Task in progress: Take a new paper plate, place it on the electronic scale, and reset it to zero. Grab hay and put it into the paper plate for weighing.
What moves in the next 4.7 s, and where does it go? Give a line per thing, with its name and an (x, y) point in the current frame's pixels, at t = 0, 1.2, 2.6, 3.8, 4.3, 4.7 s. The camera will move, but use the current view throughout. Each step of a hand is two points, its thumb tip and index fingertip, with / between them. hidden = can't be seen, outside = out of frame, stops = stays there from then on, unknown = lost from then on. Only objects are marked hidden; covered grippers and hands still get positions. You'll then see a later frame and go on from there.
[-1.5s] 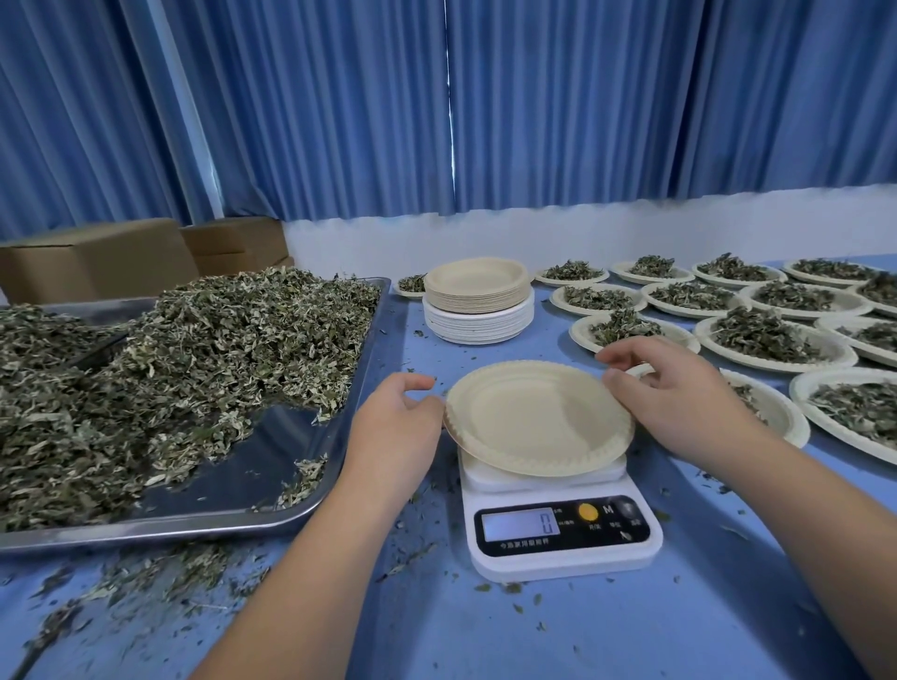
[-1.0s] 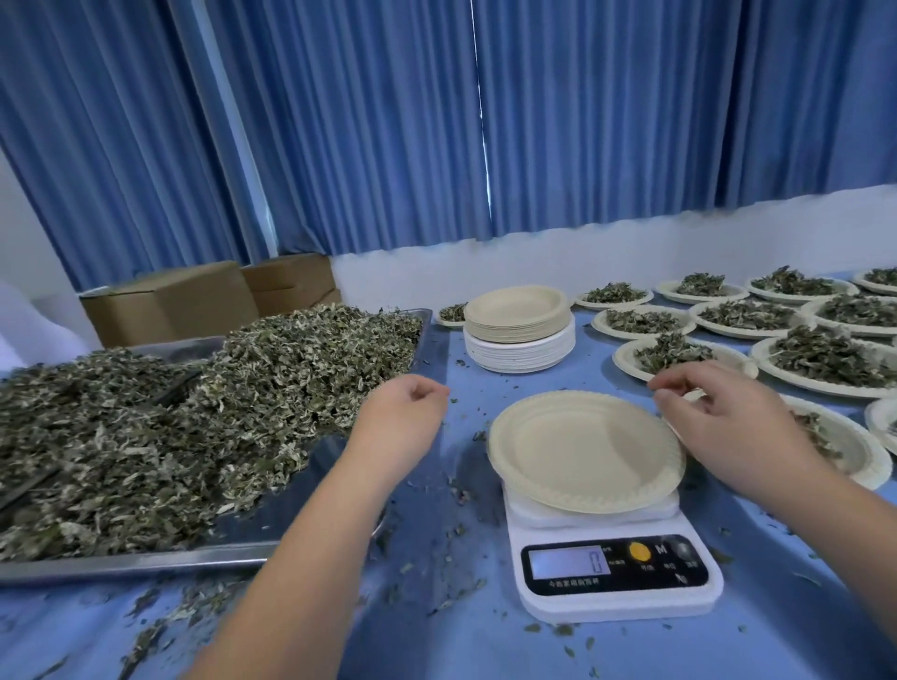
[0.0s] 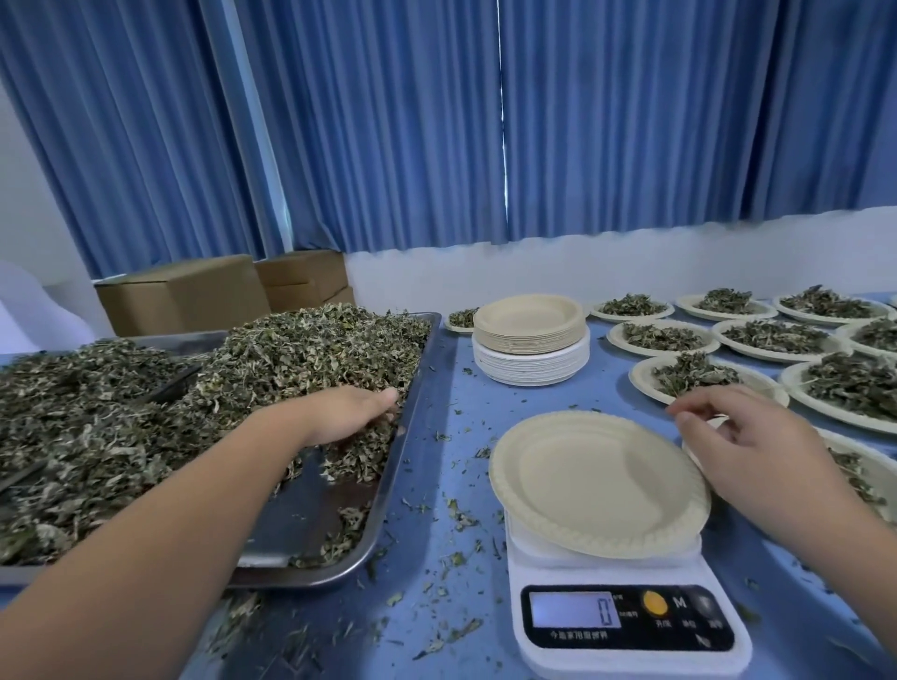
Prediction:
handful of dried hay: hidden hidden (624, 505) (606, 487) stops
left hand: (400, 389)/(392, 407) (381, 543)/(351, 563) (689, 451)/(647, 432) (332, 453)/(337, 441) (172, 453)/(165, 412) (156, 429)/(138, 407)
right hand: (682, 415)/(664, 417) (698, 415)/(677, 420) (692, 414)/(677, 423) (615, 433)/(602, 447) (278, 550)/(296, 511) (278, 558)/(299, 519)

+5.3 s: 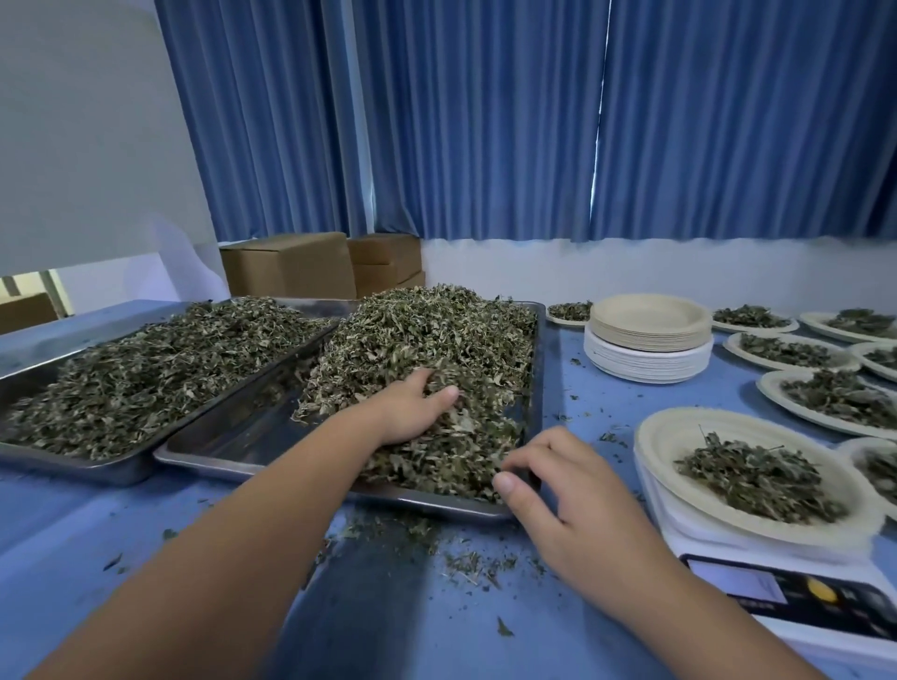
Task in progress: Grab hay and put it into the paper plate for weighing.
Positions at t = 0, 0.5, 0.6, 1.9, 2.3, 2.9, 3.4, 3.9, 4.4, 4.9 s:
handful of dried hay: hidden hidden hidden (463, 384) (479, 367) (701, 344) (738, 443) (739, 449) (739, 449) hidden
left hand: (458, 387)/(430, 367) (496, 400)/(484, 378) (510, 422)/(488, 393) (466, 381)/(451, 374) (475, 364)/(477, 358) (686, 330)/(684, 326) (754, 394)/(753, 374) (636, 384)/(662, 387) (626, 401)/(637, 401) (666, 432)/(663, 453)
right hand: (495, 474)/(490, 469) (596, 415)/(583, 423) (657, 401)/(640, 414) outside/(888, 475) (896, 429)/(878, 471) outside/(885, 467) outside/(890, 467) (888, 424)/(874, 472) outside/(889, 470) (856, 471)/(850, 506)

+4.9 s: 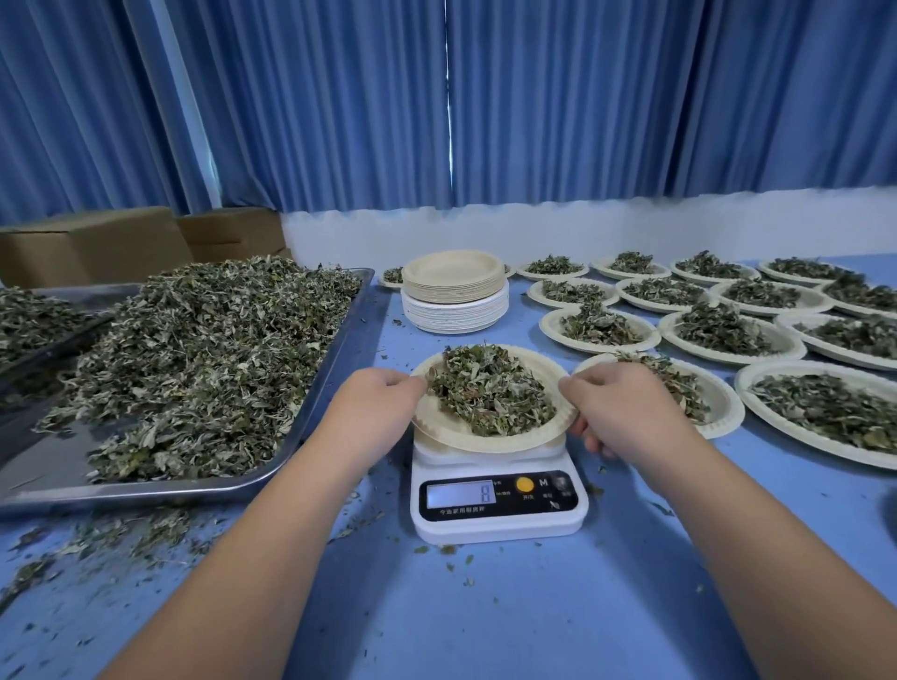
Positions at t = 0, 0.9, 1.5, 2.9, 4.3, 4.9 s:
left hand: (423, 374)/(418, 394) (391, 358)/(399, 357) (457, 315)/(466, 309) (455, 321)/(467, 305) (405, 360)/(418, 358) (474, 359)/(504, 348)
right hand: (566, 382)/(563, 411) (577, 367)/(570, 400) (588, 359)/(584, 390) (589, 352)/(576, 376) (579, 360)/(562, 374) (581, 357)/(565, 377)

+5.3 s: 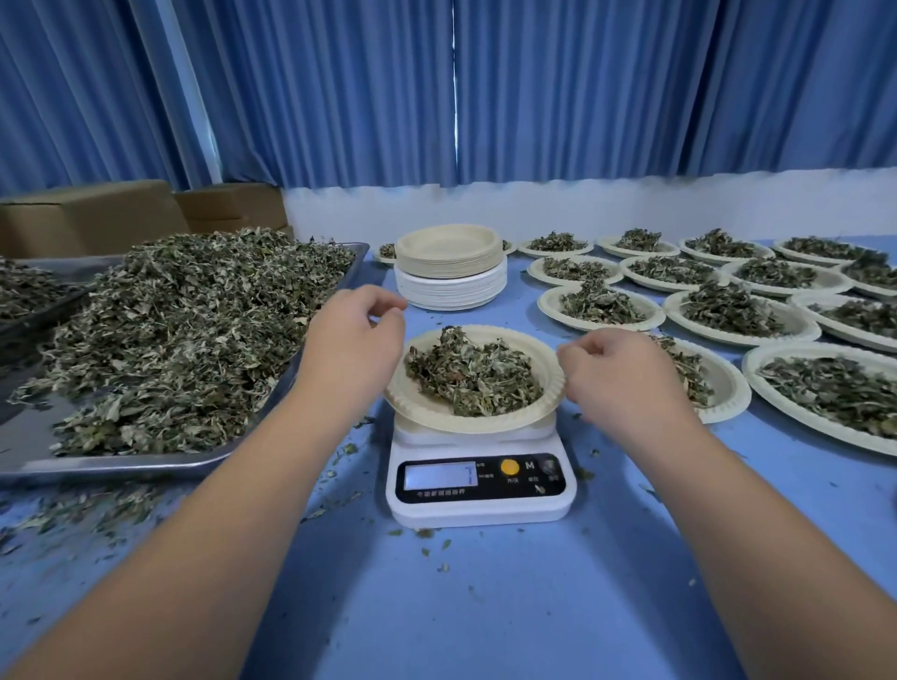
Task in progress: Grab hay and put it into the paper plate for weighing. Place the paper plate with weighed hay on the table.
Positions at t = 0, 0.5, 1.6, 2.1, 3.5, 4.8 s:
beige paper plate: (474, 377) (487, 369) hidden outside hidden hidden
left hand: (391, 302)/(405, 299) (389, 311)/(392, 362) outside outside (582, 287)/(617, 275) (360, 339)/(372, 322)

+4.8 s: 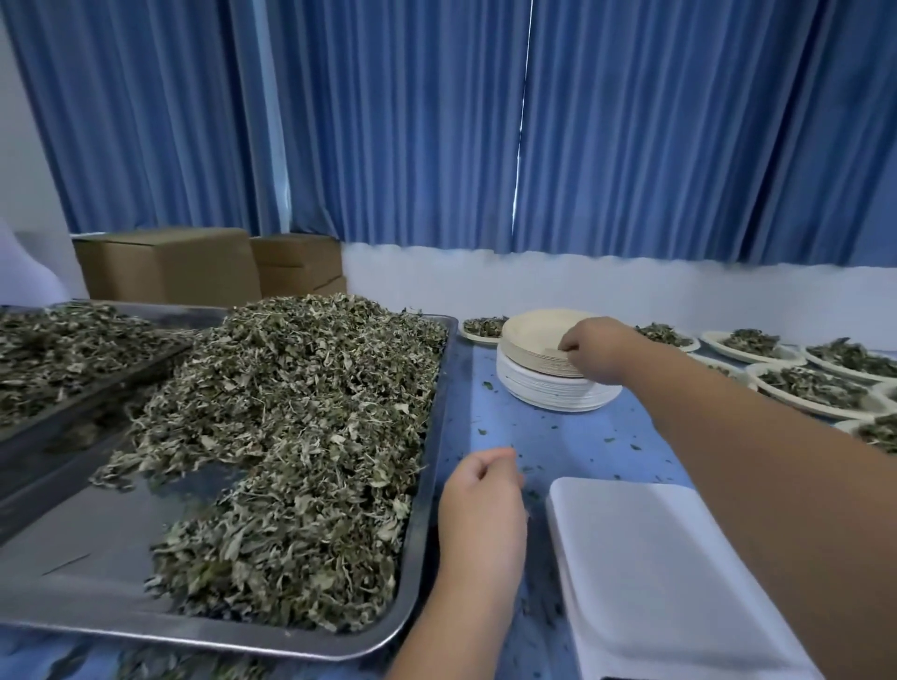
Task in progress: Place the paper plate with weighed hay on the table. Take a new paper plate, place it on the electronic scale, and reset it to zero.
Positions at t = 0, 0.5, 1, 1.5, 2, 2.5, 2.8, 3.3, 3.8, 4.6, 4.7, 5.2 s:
beige paper plate: (552, 329) (553, 328) (553, 325) (558, 317) (572, 340) (659, 527) (668, 544) stops
left hand: (503, 460)/(520, 441) (506, 449)/(519, 439) (505, 450)/(519, 441) (508, 452)/(520, 441) (511, 448)/(526, 440) (543, 486)/(561, 484) (540, 485)/(547, 475) (478, 438)/(463, 408) (458, 481)/(412, 476) (472, 538)/(389, 543) (472, 540)/(384, 528) (470, 540)/(394, 545)
right hand: (582, 348)/(561, 359) (577, 333)/(565, 340) (599, 332)/(579, 337) (600, 307)/(581, 310) (643, 356)/(630, 365) (741, 498)/(770, 538) (745, 521)/(733, 512) (758, 493)/(750, 491) (780, 485)/(774, 496) (779, 485)/(776, 503) stops

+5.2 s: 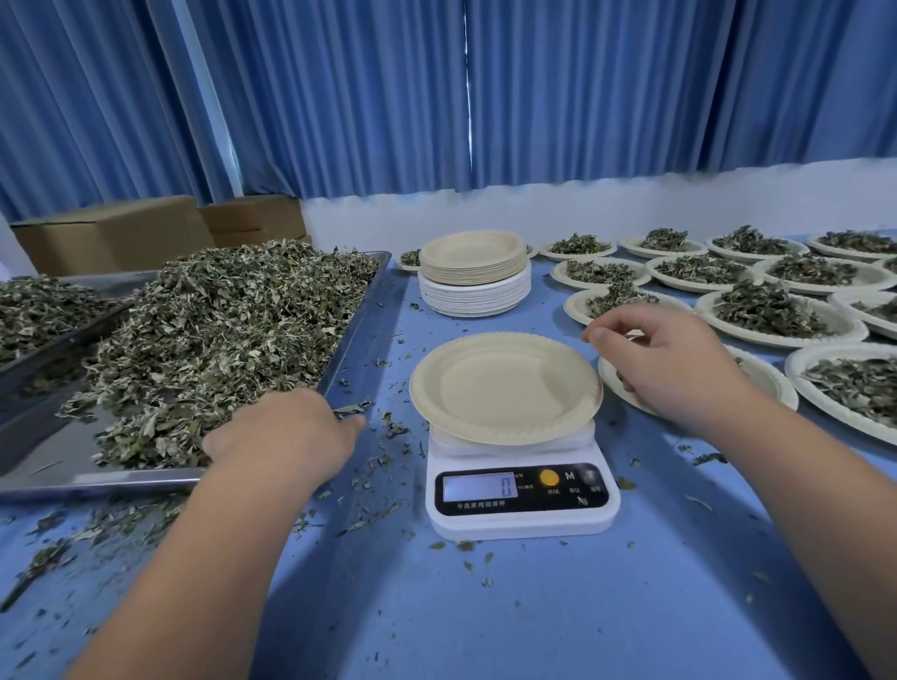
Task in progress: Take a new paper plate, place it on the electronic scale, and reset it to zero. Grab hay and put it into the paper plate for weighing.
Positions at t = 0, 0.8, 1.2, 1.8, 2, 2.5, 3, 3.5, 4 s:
handful of dried hay: hidden hidden hidden hidden (257, 354) (243, 342) (424, 275) (551, 385) (520, 384)
left hand: (361, 409)/(305, 423) (353, 416)/(294, 407) (347, 391)/(296, 424) (320, 365)/(278, 407) (293, 322)/(266, 368) (276, 298)/(261, 343) (462, 235)/(432, 280) (584, 327)/(547, 320) (315, 378)/(275, 390)

